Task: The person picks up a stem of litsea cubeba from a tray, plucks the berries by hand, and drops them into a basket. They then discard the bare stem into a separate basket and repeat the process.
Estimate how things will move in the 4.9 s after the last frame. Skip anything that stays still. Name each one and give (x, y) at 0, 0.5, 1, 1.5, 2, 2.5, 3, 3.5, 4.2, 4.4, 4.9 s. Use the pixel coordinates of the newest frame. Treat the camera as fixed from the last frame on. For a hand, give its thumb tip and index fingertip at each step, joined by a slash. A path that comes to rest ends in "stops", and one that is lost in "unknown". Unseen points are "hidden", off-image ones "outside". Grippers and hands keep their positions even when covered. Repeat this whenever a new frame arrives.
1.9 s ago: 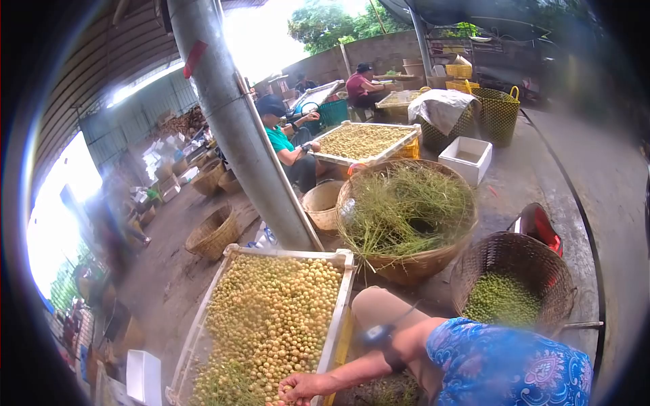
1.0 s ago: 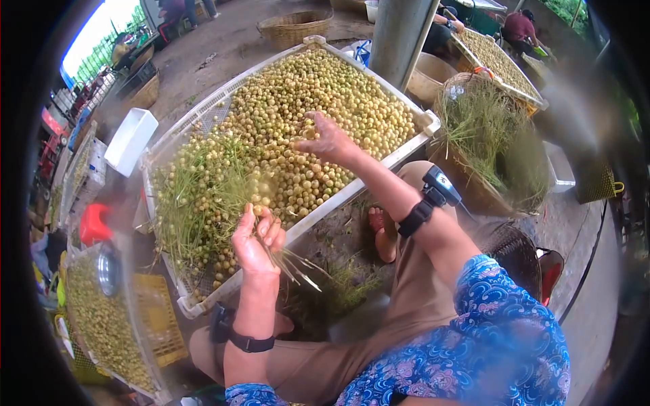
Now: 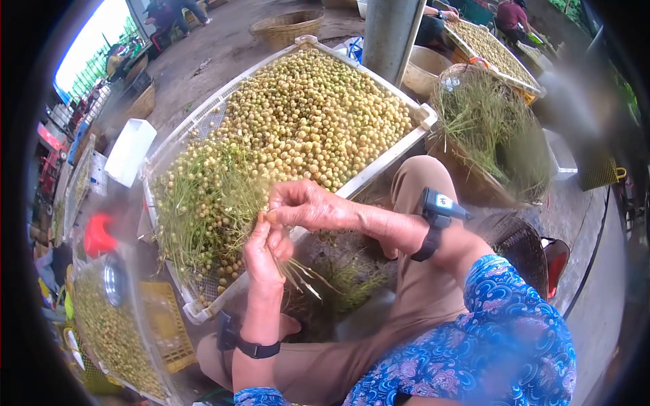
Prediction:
bunch of thin, mostly bare stems: (272, 244) (273, 243) (266, 243) (269, 243) (263, 238) (267, 237) (265, 243) (270, 248) (278, 255) (276, 248) (242, 251)
left hand: (255, 211)/(270, 224) (262, 214)/(276, 224) (252, 214)/(271, 228) (258, 214)/(277, 218) (250, 213)/(265, 215) (253, 217)/(272, 219) (252, 221)/(267, 230) (261, 220)/(278, 228) (259, 241)/(282, 250) (261, 231)/(281, 243) (215, 224)/(232, 220)
right hand: (274, 212)/(279, 214) (275, 211)/(278, 213) (288, 193)/(285, 207) (302, 183)/(307, 203) (291, 182)/(278, 199) (297, 176)/(295, 182) (307, 162)/(292, 170) (290, 175)/(282, 191) (288, 199)/(278, 210) (280, 211)/(281, 223) (308, 140)/(300, 149)

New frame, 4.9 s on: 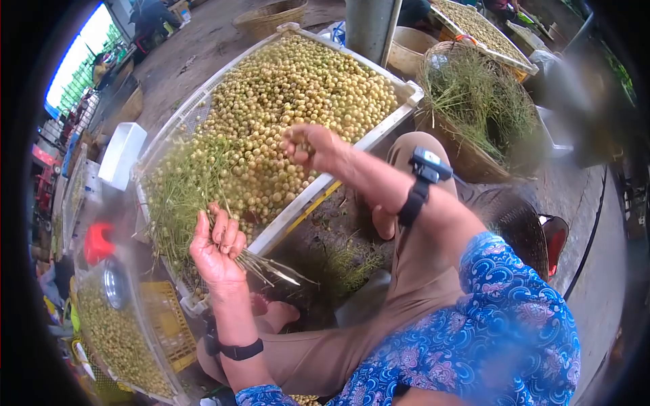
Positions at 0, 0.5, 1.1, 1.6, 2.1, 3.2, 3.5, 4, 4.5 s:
sprig with green berries: hidden hidden hidden (204, 173) (207, 167) (209, 179) (212, 189) (231, 197) (233, 204)
left hand: (199, 211)/(214, 206) (207, 209)/(224, 201) (321, 301)/(307, 268) (218, 214)/(214, 209) (221, 178)/(227, 181) (207, 203)/(210, 199) (197, 215)/(198, 213) (237, 207)/(245, 209) (227, 210)/(232, 208)
right hand: (289, 122)/(282, 132) (280, 190)/(274, 187) (285, 173)/(281, 176) (218, 159)/(224, 140) (220, 143)/(227, 142) (257, 167)/(260, 158) (251, 147)/(249, 144) (261, 217)/(259, 209) (261, 241)/(248, 228)

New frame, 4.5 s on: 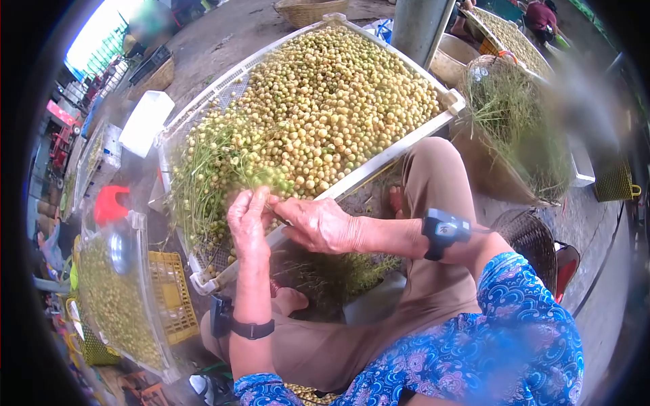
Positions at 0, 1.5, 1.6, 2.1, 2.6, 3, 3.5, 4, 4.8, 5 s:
sprig with green berries: (266, 185) (290, 178) (290, 179) (286, 180) (293, 181) (299, 183) (305, 185) (300, 185) stops
left hand: (261, 189)/(265, 189) (275, 195)/(284, 200) (275, 195)/(284, 201) (266, 196)/(276, 199) (278, 199)/(287, 203) (282, 201)/(288, 206) (293, 203)/(299, 210) (285, 202)/(293, 210) (289, 202)/(296, 210) (283, 201)/(291, 208)
right hand: (293, 226)/(281, 211) (319, 139)/(315, 132) (319, 142)/(312, 129) (335, 134)/(333, 140) (335, 133)/(333, 141) (343, 137)/(333, 137) (336, 133)/(343, 144) (333, 158)/(325, 155) (333, 142)/(335, 149) (348, 128)/(349, 134)

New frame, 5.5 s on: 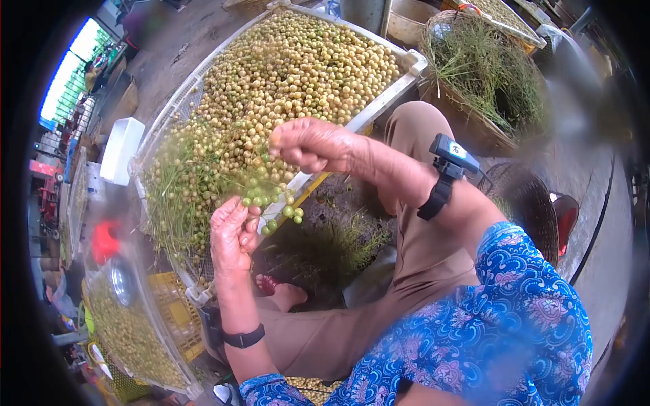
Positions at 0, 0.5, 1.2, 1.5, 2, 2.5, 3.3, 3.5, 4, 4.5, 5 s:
sprig with green berries: (260, 187) (244, 190) (236, 190) (231, 194) (240, 185) (230, 183) (227, 184) (231, 182) (241, 179) (231, 189) (223, 190)
left hand: (243, 202)/(253, 208) (224, 204)/(230, 198) (212, 210)/(220, 209) (208, 208)/(215, 211) (220, 203)/(224, 203) (216, 200)/(223, 205) (211, 200)/(217, 199) (213, 205)/(221, 199) (221, 204)/(227, 198) (214, 202)/(218, 199) (202, 203)/(211, 202)
right hand: (275, 136)/(280, 148) (268, 168)/(270, 183) (284, 141)/(276, 160) (273, 182)/(264, 201) (289, 170)/(298, 164) (260, 197)/(262, 200) (253, 146)/(257, 149) (253, 140)/(241, 134) (259, 131)/(259, 129) (266, 139)/(264, 151) (255, 180)/(256, 195)

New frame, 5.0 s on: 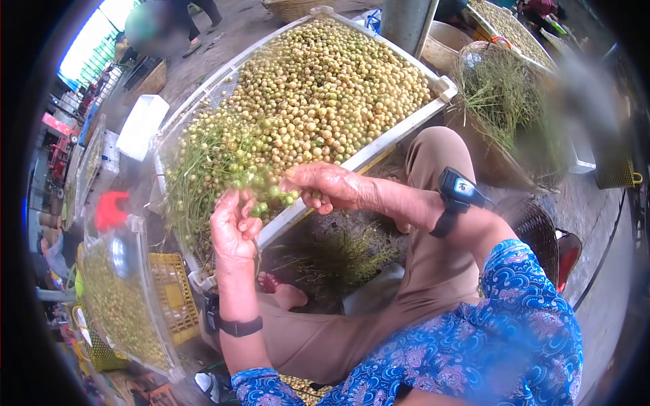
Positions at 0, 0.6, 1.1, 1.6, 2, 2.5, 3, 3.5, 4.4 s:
sprig with green berries: (254, 181) (249, 175) (242, 169) (294, 169) (451, 190) (531, 239) (533, 252) (522, 261) (522, 265)
left hand: (231, 189)/(240, 190) (224, 186)/(232, 190) (229, 184)/(237, 189) (288, 184)/(295, 190) (429, 188)/(426, 198) (521, 242)/(517, 248) (522, 252)/(516, 254) (516, 256)/(510, 260) (516, 264)/(511, 270)
right hand: (290, 176)/(286, 191) (303, 158)/(300, 162) (293, 119)/(291, 123) (318, 167)/(301, 179) (460, 201)/(436, 212) (511, 246)/(513, 244) (519, 270)/(515, 265) (527, 262)/(522, 259) (527, 272)/(524, 271)

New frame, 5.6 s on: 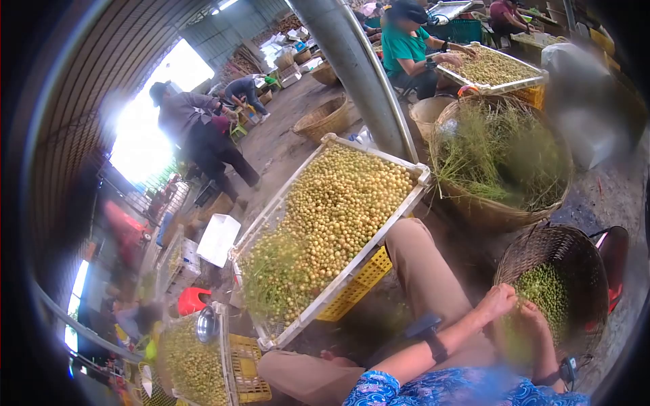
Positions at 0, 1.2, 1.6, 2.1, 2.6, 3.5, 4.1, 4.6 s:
sprig with green berries: (524, 294) (536, 314) (529, 315) (530, 318) (529, 310) (527, 291) (523, 289) (522, 285)
left hand: (514, 297)/(508, 299) (527, 318)/(521, 323) (523, 320)/(516, 322) (522, 321)/(515, 326) (520, 312)/(512, 316) (520, 299)/(516, 305) (518, 296)/(513, 303) (520, 306)/(519, 304)
right hand: (522, 306)/(517, 303) (528, 327)/(527, 325) (529, 323)/(525, 327) (525, 330)/(527, 337) (546, 312)/(538, 314) (526, 320)/(516, 320) (517, 320)/(510, 328) (521, 306)/(514, 307)

